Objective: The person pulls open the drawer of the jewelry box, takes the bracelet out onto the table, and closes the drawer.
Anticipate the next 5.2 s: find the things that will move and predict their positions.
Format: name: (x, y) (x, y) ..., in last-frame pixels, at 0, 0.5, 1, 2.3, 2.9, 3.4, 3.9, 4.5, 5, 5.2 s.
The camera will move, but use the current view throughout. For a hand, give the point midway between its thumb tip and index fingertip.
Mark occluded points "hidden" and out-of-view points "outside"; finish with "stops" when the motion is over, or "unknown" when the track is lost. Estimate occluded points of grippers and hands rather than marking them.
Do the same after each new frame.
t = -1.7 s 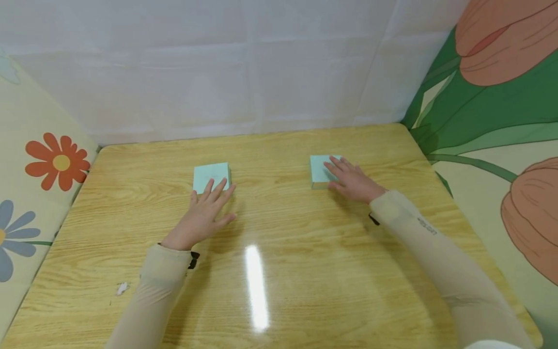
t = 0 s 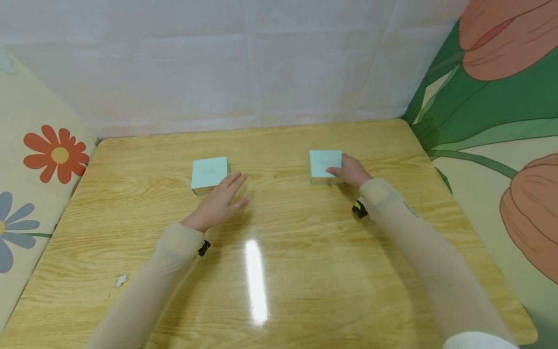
left hand: (247, 188) (259, 188) (274, 191) (299, 191) (305, 192) (309, 192) (321, 190) (327, 188) (334, 187) (335, 185)

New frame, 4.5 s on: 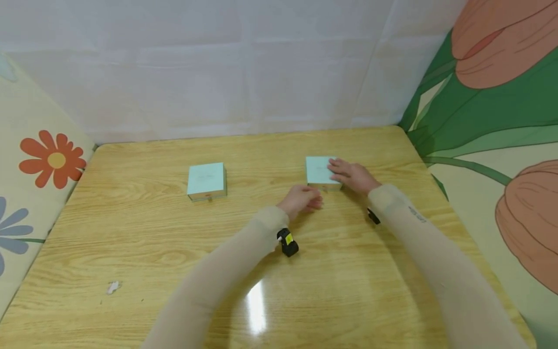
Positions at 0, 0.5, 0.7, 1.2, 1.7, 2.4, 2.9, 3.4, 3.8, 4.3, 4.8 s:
left hand: (323, 193) (330, 192) (331, 190) (333, 189) (333, 189) (335, 191) (334, 191) (334, 192) stops

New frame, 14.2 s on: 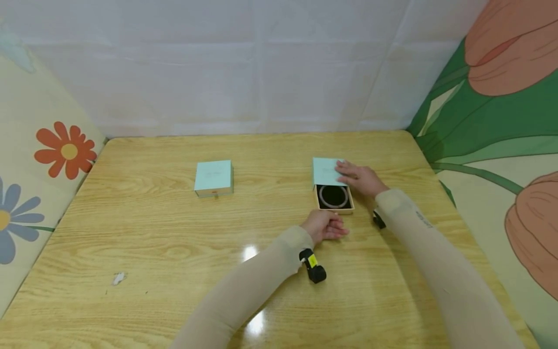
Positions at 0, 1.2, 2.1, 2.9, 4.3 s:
left hand: (345, 220) (349, 208) (342, 212) (343, 212) (337, 186)

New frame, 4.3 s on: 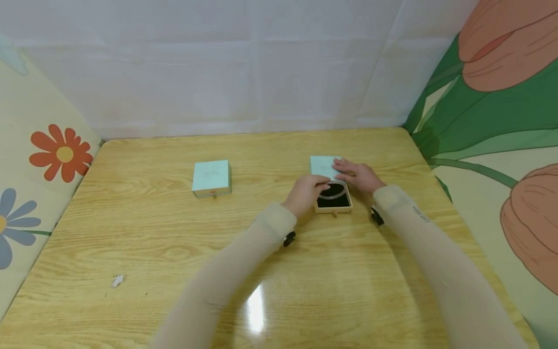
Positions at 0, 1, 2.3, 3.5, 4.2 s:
silver bangle bracelet: (331, 189) (318, 177) (299, 176) (292, 181) (290, 184)
left hand: (334, 184) (311, 176) (291, 175) (287, 179) (287, 180)

